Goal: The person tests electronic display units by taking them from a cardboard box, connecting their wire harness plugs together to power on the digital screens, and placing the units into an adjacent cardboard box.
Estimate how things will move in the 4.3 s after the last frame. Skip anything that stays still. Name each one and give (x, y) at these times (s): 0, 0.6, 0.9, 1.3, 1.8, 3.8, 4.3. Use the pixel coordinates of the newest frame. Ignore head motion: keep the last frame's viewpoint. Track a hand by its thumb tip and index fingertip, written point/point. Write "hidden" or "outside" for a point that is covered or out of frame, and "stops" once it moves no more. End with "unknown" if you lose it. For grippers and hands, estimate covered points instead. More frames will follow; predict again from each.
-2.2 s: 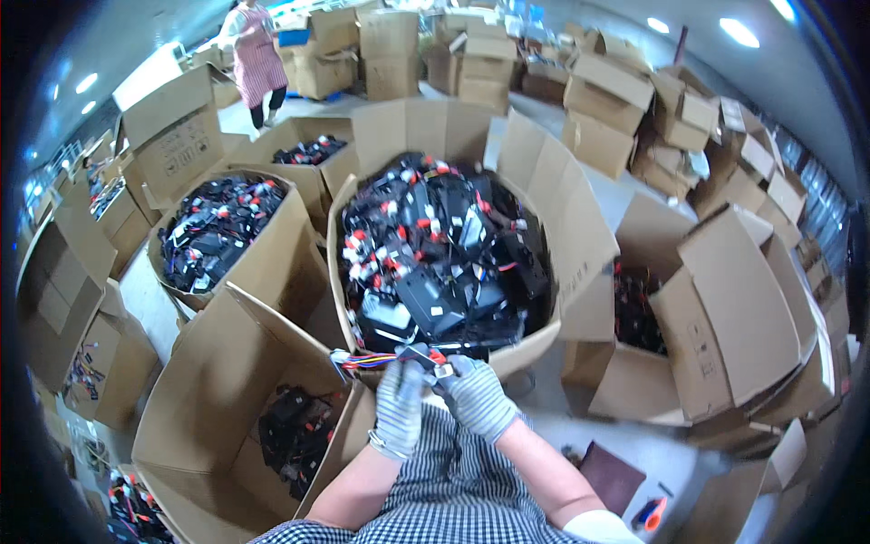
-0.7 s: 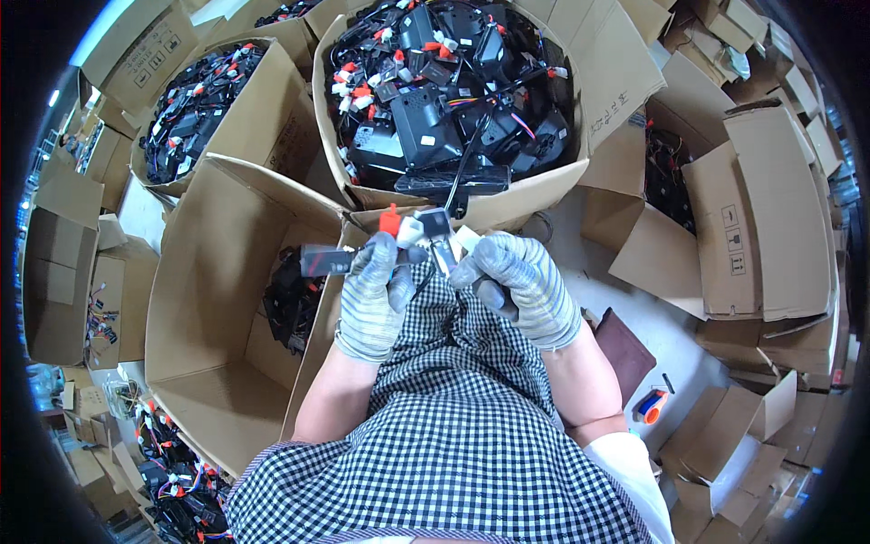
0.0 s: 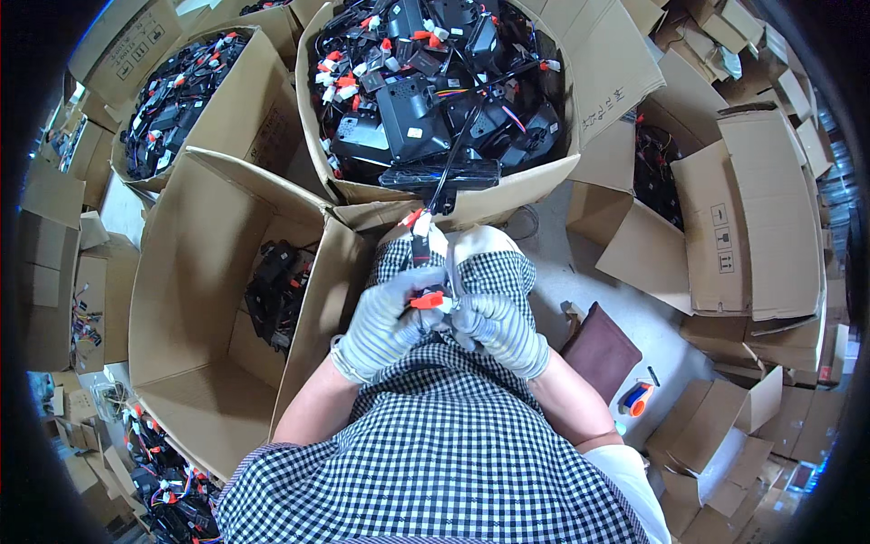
test cable with white plug and colored wires: (453, 299) (457, 311) (469, 168) (464, 145) (471, 225) (569, 92) (519, 137)
black display unit with wire harness: hidden hidden hidden (498, 56) (518, 109) (497, 77) (438, 90)
left hand: (437, 311)/(441, 284) (443, 323)/(441, 300) (400, 303)/(399, 281) (386, 278)/(397, 250) (406, 207)/(420, 187) (422, 238)/(429, 218) (375, 222)/(403, 213)
right hand: (458, 307)/(445, 331) (459, 325)/(458, 337) (476, 178)/(472, 172) (468, 158)/(473, 158) (479, 229)/(471, 226) (578, 104)/(558, 87) (513, 143)/(513, 146)

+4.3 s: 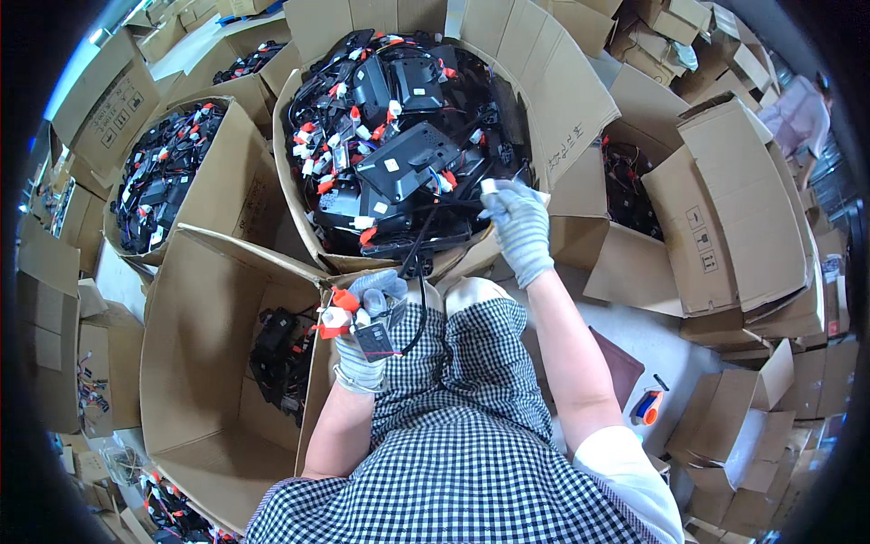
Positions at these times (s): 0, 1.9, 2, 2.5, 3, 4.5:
test cable with white plug and colored wires: (489, 189) (458, 316) (469, 328) (472, 349) (446, 311) (465, 282)
black display unit with wire harness: (415, 242) (405, 248) (403, 252) (372, 252) (383, 248) (353, 248)
black display unit with wire harness: (408, 160) (356, 226) (347, 229) (311, 230) (327, 214) (319, 230)
black display unit with wire harness: hidden (406, 175) (394, 168) (340, 144) (430, 203) (429, 193)
left hand: (367, 293)/(392, 279) (419, 341)/(425, 305) (438, 355)/(439, 323) (450, 365)/(458, 334) (365, 300)/(364, 293) (379, 268)/(384, 257)
right hand: (484, 197)/(485, 198) (409, 236)/(387, 219) (385, 209)/(368, 199) (389, 135)/(382, 125) (464, 317)/(453, 313) (458, 292)/(442, 295)

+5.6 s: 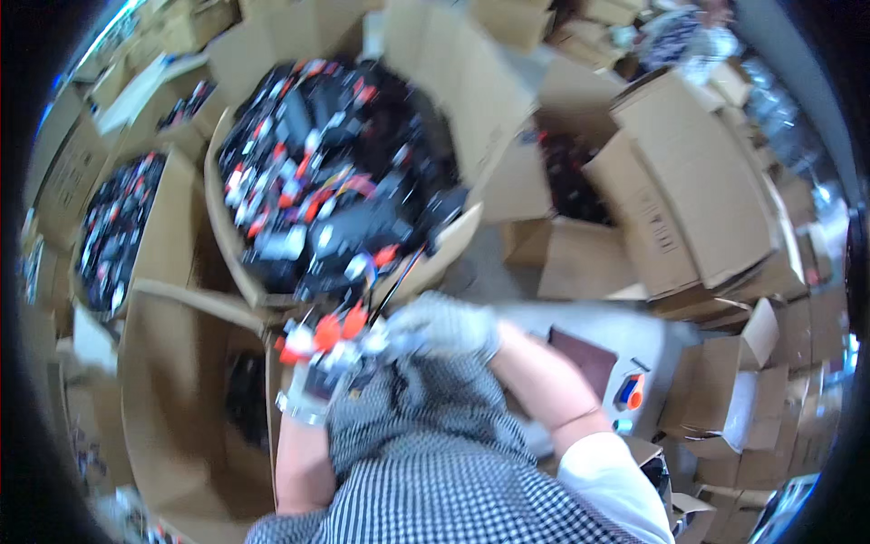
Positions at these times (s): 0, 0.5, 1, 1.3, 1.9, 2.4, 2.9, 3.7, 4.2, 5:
test cable with white plug and colored wires: (387, 337) (409, 347) (437, 397) (428, 397) (396, 481) (431, 381) (432, 364) (437, 359) (421, 372) (420, 402)
black display unit with wire harness: (288, 276) (289, 273) (271, 288) (273, 281) (281, 334) (225, 481) (247, 407) hidden hidden hidden
black display unit with wire harness: hidden hidden hidden (337, 289) (306, 345) (222, 464) (249, 395) hidden hidden hidden
black display unit with wire harness: (360, 228) (361, 227) (363, 233) (361, 232) (314, 321) (206, 423) (245, 382) hidden hidden hidden
black display unit with wire harness: (442, 211) (432, 183) (438, 222) (450, 236) (379, 393) (243, 492) (266, 431) hidden hidden hidden
black display unit with wire harness: hidden hidden hidden hidden hidden hidden hidden (269, 300) (268, 300) (295, 294)
left hand: (347, 341)/(347, 323) (351, 309)/(374, 323) (412, 395)/(417, 387) (409, 404)/(406, 390) (121, 358)/(131, 324) (87, 444)/(92, 434) (258, 408)/(241, 394) (328, 376)/(302, 330) (322, 340)/(340, 310) (400, 413)/(396, 391)
right hand: (398, 349)/(392, 347) (416, 211)/(443, 184) (459, 209)/(472, 196) (469, 244)/(490, 218) (430, 471)/(396, 465) (453, 387)/(430, 382) (448, 361)/(438, 374) (453, 347)/(429, 349) (440, 363)/(421, 373) (433, 412)/(428, 405)

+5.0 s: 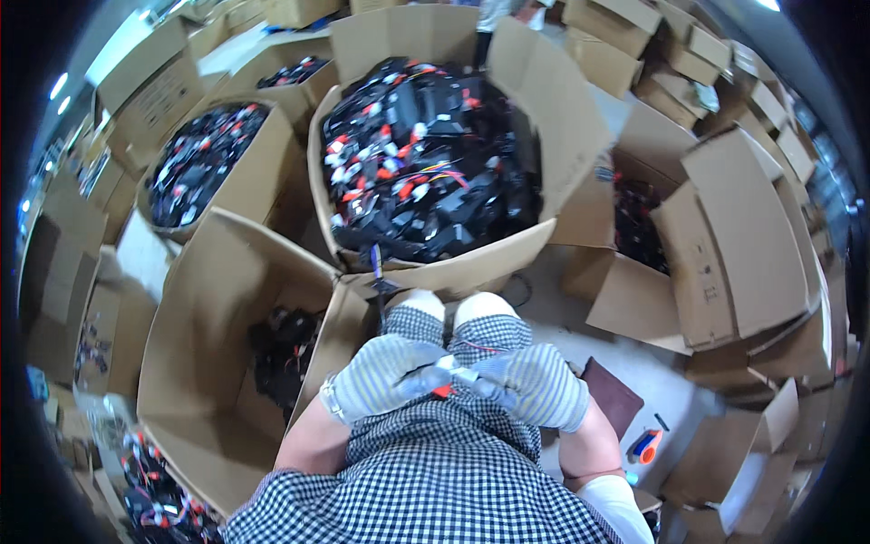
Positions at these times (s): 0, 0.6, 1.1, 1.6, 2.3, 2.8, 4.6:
test cable with white plug and colored wires: (465, 370) (449, 384) (438, 400) (463, 246) (444, 316) (455, 322) (490, 302)
black display unit with wire harness: (381, 246) (373, 260) (386, 285) (381, 290) (392, 290) (377, 285) (378, 296)
black display unit with wire harness: hidden hidden hidden hidden (459, 265) (423, 311) (446, 328)
left hand: (445, 375)/(444, 358) (439, 394)/(443, 380) (433, 407)/(441, 405) (424, 400)/(435, 376) (336, 238)/(359, 224) (348, 287)/(366, 271) (371, 367)/(379, 361)
right hand: (476, 379)/(470, 376) (458, 388)/(453, 385) (451, 400)/(448, 399) (451, 179)/(454, 177) (446, 321)/(442, 312) (459, 328)/(441, 346) (495, 234)/(492, 255)

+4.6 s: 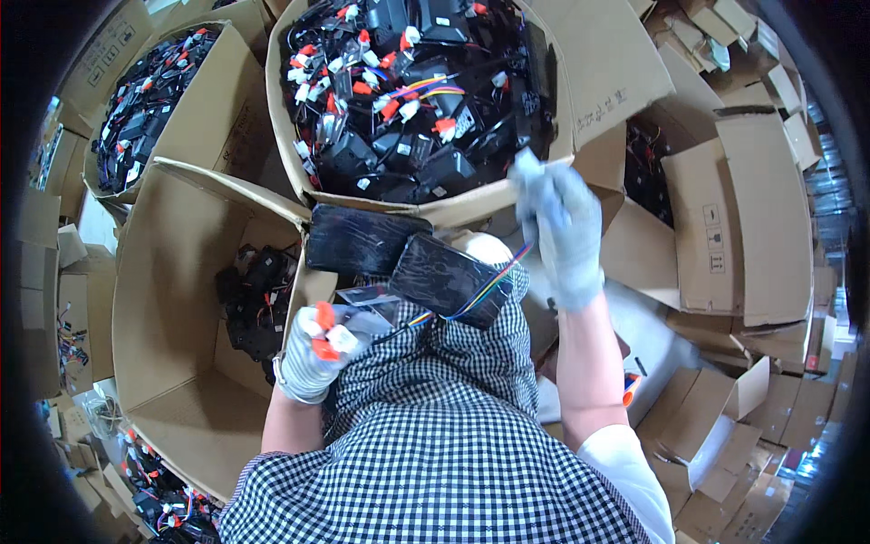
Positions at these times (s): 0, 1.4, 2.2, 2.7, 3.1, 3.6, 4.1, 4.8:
test cable with white plug and colored wires: (514, 258) (459, 299) (460, 347) (453, 347) (555, 226) (487, 185) (483, 264) (466, 253)
black display unit with wire harness: (364, 241) (348, 214) (356, 243) (353, 233) (361, 238) (340, 245) (344, 248) (326, 247)
black display unit with wire harness: (451, 280) (452, 205) (471, 236) (466, 234) (465, 248) (450, 251) (452, 263) (453, 264)
black display unit with wire harness: hidden (509, 127) (486, 154) (476, 155) (403, 153) (358, 157) (364, 160) (342, 166)
black display unit with wire harness: hidden hidden hidden hidden hidden hidden (503, 86) (446, 149)
left hand: (360, 332)/(368, 324) (380, 231)/(392, 214) (419, 296)/(413, 285) (400, 297)/(403, 266) (293, 288)/(331, 271) (303, 300)/(349, 275) (415, 232)/(407, 206) (385, 237)/(380, 213)
right hand: (528, 173)/(519, 197) (447, 244)/(441, 240) (436, 301)/(434, 304) (452, 327)/(438, 329) (565, 122)/(555, 128) (480, 101)/(475, 104) (485, 185)/(449, 187) (474, 220)/(455, 244)

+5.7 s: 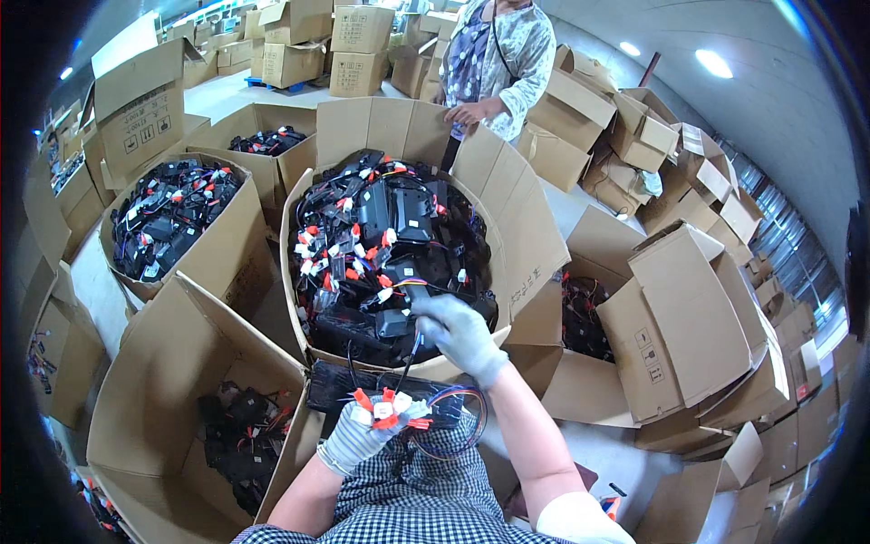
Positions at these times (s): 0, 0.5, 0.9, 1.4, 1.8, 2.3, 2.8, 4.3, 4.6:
test cable with white plug and colored wires: (449, 405) (465, 441) (447, 422) (438, 453) (466, 451) (527, 440) (439, 430) (481, 390) (445, 419)
black display unit with wire harness: (343, 388) (336, 389) (333, 389) (348, 393) (354, 428) (223, 433) hidden hidden hidden
black display unit with wire harness: (428, 401) (416, 401) (409, 401) (431, 418) (366, 425) (241, 439) hidden hidden hidden
black display unit with wire harness: (347, 335) (352, 334) (348, 334) (360, 362) (331, 337) (198, 417) hidden hidden hidden
black display unit with wire harness: (405, 322) (428, 273) (411, 341) (415, 347) (357, 337) (208, 417) hidden hidden hidden
black display unit with wire harness: hidden hidden hidden hidden hidden hidden hidden (474, 311) (460, 321)
left hand: (403, 419)/(404, 406) (402, 439)/(416, 434) (399, 443)/(400, 434) (395, 379)/(391, 373) (160, 221)/(171, 212) (123, 351)/(120, 335) (250, 435)/(241, 428) (418, 353)/(417, 339) (436, 423)/(441, 400)
right hand: (420, 330)/(416, 316) (454, 284)/(448, 279) (442, 361)/(427, 352) (473, 458)/(448, 432) (476, 458)/(459, 442) (600, 413)/(568, 395) (449, 432)/(434, 430) (496, 392)/(472, 404) (456, 420)/(443, 429)

